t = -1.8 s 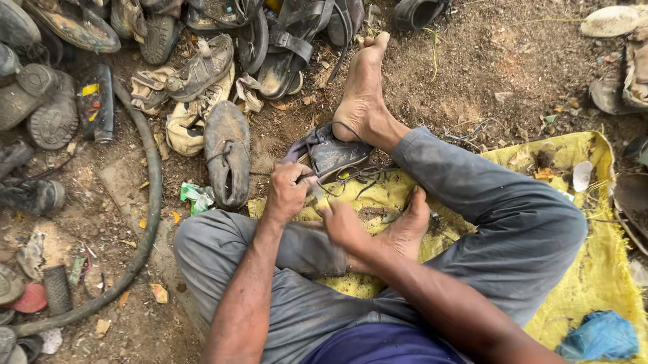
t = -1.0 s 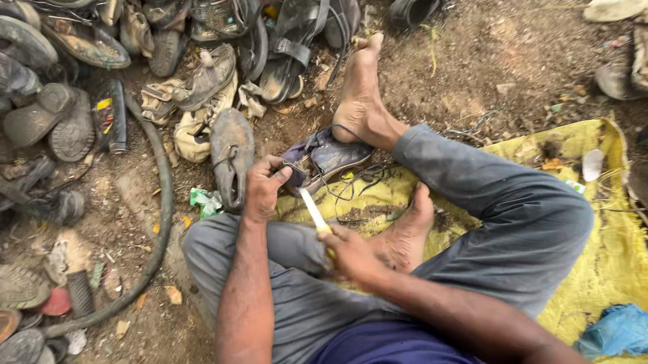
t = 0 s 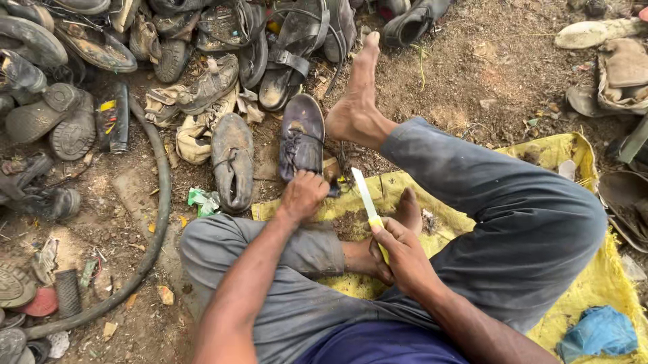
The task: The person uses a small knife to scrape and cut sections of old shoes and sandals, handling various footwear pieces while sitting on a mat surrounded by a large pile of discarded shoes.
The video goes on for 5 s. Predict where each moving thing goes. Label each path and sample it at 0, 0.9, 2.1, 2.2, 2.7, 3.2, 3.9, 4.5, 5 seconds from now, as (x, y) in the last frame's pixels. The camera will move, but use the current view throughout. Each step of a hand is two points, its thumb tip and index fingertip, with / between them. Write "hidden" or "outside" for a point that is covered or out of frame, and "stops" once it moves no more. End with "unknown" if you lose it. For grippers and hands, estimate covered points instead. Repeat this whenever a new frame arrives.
small knife with yellow handle: (369, 204) (353, 216) (349, 76) (343, 75) (347, 136) (353, 220) (337, 185) (327, 204) (321, 199)
purple lace-up shoe: (303, 142) (291, 147) (281, 140) (282, 138) (297, 139) (298, 141) (294, 140) stops
left hand: (321, 186)/(320, 191) (302, 190)/(305, 192) (297, 195)/(292, 190) (298, 193)/(293, 192) (328, 180)/(328, 182) (328, 183)/(326, 184) (328, 182)/(322, 181) (327, 169)/(322, 165) (318, 151)/(315, 145)
right hand: (375, 225)/(368, 232) (362, 236)/(357, 245) (342, 96)/(353, 88) (341, 86)/(348, 86) (392, 73)/(397, 71) (370, 238)/(366, 241) (337, 186)/(342, 197) (329, 215)/(337, 215) (319, 212)/(321, 213)

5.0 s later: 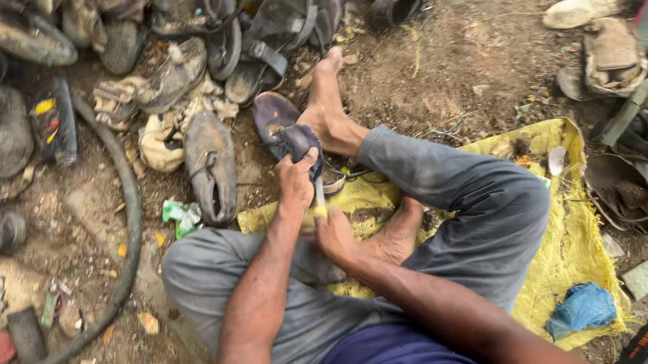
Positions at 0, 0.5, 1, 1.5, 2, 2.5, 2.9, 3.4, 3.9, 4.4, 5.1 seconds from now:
small knife with yellow handle: (320, 198) (327, 213) (345, 200) (332, 168) (317, 176) (316, 203) (367, 189) (365, 190) (338, 194) (316, 198) (330, 218)
purple lace-up shoe: (290, 135) (300, 136) (280, 178) (278, 173) (276, 172) (270, 169) (284, 176) (294, 166) (289, 158) (280, 142) (306, 143)
left hand: (317, 151)/(312, 143) (303, 183)/(308, 172) (322, 164)/(320, 166) (319, 156)/(314, 160) (309, 146)/(307, 151) (276, 140)/(282, 139) (324, 181)/(308, 171) (322, 143)/(312, 143) (318, 144)/(308, 148) (301, 133)/(295, 140) (315, 173)/(296, 180)
right hand: (319, 213)/(321, 212) (335, 228)/(332, 232) (346, 210)/(349, 221) (335, 174)/(335, 182) (318, 190)/(323, 189) (322, 219)/(326, 221) (364, 204)/(360, 208) (370, 206)/(366, 217) (328, 169)/(331, 174) (320, 209)/(325, 206) (337, 228)/(338, 232)

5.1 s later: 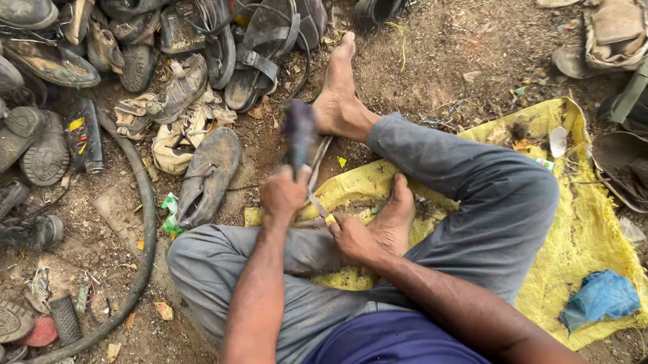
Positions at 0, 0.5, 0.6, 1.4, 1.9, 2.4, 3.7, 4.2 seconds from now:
small knife with yellow handle: (323, 211) (332, 181) (332, 183) (332, 181) (333, 197) (337, 204) (337, 184) (292, 122)
purple lace-up shoe: (298, 142) (289, 138) (282, 134) (283, 137) (278, 141) (283, 143) (268, 137) (279, 158)
left hand: (307, 170)/(291, 178) (305, 163)/(302, 175) (310, 150)/(308, 165) (308, 150)/(309, 159) (299, 151)/(300, 154) (289, 153)/(292, 153) (264, 138)/(250, 131) (291, 129)/(275, 126)
right hand: (329, 220)/(333, 225) (336, 200)/(336, 212) (339, 201)/(339, 214) (337, 190)/(347, 193) (337, 202)/(343, 204) (340, 219)/(345, 219) (344, 202)/(346, 208) (303, 135)/(307, 133)

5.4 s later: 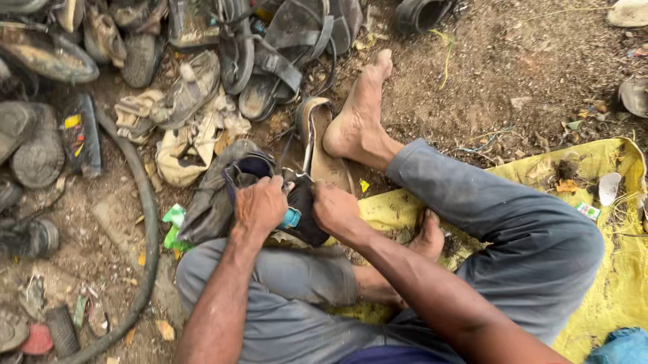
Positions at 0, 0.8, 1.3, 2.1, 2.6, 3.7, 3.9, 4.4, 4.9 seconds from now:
small knife with yellow handle: hidden hidden (331, 228) (345, 204) (331, 212) (390, 159) (628, 20) (464, 136) (372, 201)
purple lace-up shoe: (283, 199) (278, 250) (284, 280) (239, 193) (255, 177) (340, 208) (528, 13) hidden hidden
white-edged shoe sole: (326, 157) (326, 157) (326, 157) (326, 157) (326, 157) (326, 157) (326, 157) (324, 165) outside
left hand: (287, 186)/(278, 189) (312, 262)/(294, 271) (317, 302)/(302, 297) (217, 194)/(207, 209) (262, 188)/(252, 195) (386, 276)/(368, 244) (403, 293)/(407, 260) (314, 200)/(304, 203) (264, 223)/(253, 227)
right hand: (325, 201)/(327, 199) (338, 231)/(338, 226) (353, 246)/(352, 236) (345, 222)/(348, 204) (340, 219)/(338, 217) (361, 188)/(378, 177) (336, 118)/(373, 86) (364, 96)/(379, 80) (375, 221)/(376, 228)

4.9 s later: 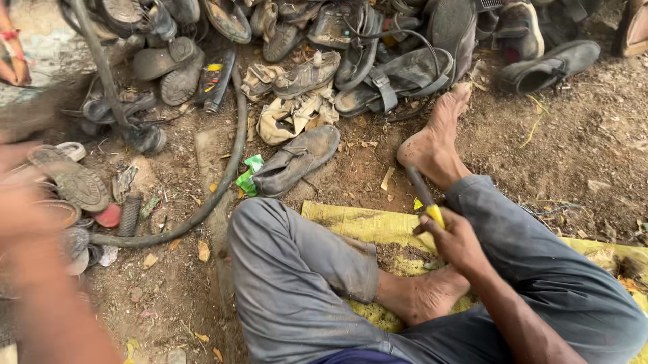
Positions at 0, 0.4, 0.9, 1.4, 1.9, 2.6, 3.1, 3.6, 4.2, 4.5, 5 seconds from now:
small knife with yellow handle: (427, 200) (428, 211) (443, 198) (382, 173) (384, 177) (382, 192) (367, 206) (371, 216) (367, 222) (371, 227) (424, 247)
dusty grey lace-up shoe: (296, 160) (296, 152) (376, 164) (379, 156) (380, 158) (385, 159) (382, 160) (396, 172) (400, 181) (398, 181) (435, 193)
left hand: (326, 182)/(314, 183) (288, 173)/(279, 172) (366, 180)/(367, 183) (367, 177)/(365, 181) (372, 171)/(364, 184) (373, 172)/(370, 167) (375, 175)/(371, 172) (389, 182)/(388, 180) (395, 177)/(398, 180) (362, 208)/(379, 189) (437, 235)/(440, 227)
right hand: (424, 217)/(420, 226) (427, 226)/(428, 236) (449, 217)/(442, 231) (392, 190)/(396, 193) (392, 198)/(397, 199) (385, 208)/(389, 208) (369, 218)/(370, 225) (369, 222)/(367, 228) (365, 224)/(363, 232) (368, 238)/(360, 238) (428, 251)/(434, 250)

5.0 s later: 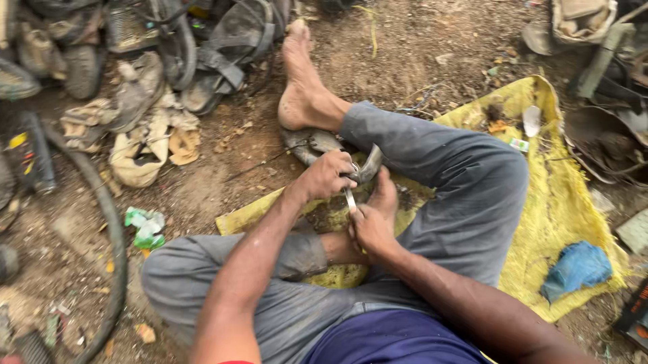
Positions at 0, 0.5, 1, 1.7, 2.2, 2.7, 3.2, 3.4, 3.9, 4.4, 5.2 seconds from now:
small knife with yellow handle: (351, 203) (349, 184) (350, 210) (312, 199) (286, 191) (297, 193) (289, 167) (292, 220) (298, 223) (316, 219) (262, 150)
dusty grey lace-up shoe: (329, 154) (340, 148) (334, 156) (259, 182) (252, 168) (260, 160) (265, 156) (264, 163) (261, 158) (249, 177) (230, 177)
left hand: (352, 189)/(350, 180) (354, 157)/(353, 153) (335, 182)/(339, 175) (287, 151)/(281, 153) (260, 143)/(261, 149) (276, 164)/(276, 155) (273, 143)/(272, 148) (263, 141)/(266, 143) (234, 133)/(246, 132) (227, 146)/(203, 146) (249, 146)/(245, 152)
right hand: (355, 205)/(361, 199) (344, 194)/(341, 205) (346, 204)/(346, 216) (295, 166)/(299, 171) (293, 204)/(298, 204) (301, 197)/(312, 203) (291, 170)/(300, 182) (297, 219)/(305, 224) (298, 225)/(306, 237) (330, 231)/(330, 225) (278, 166)/(283, 164)

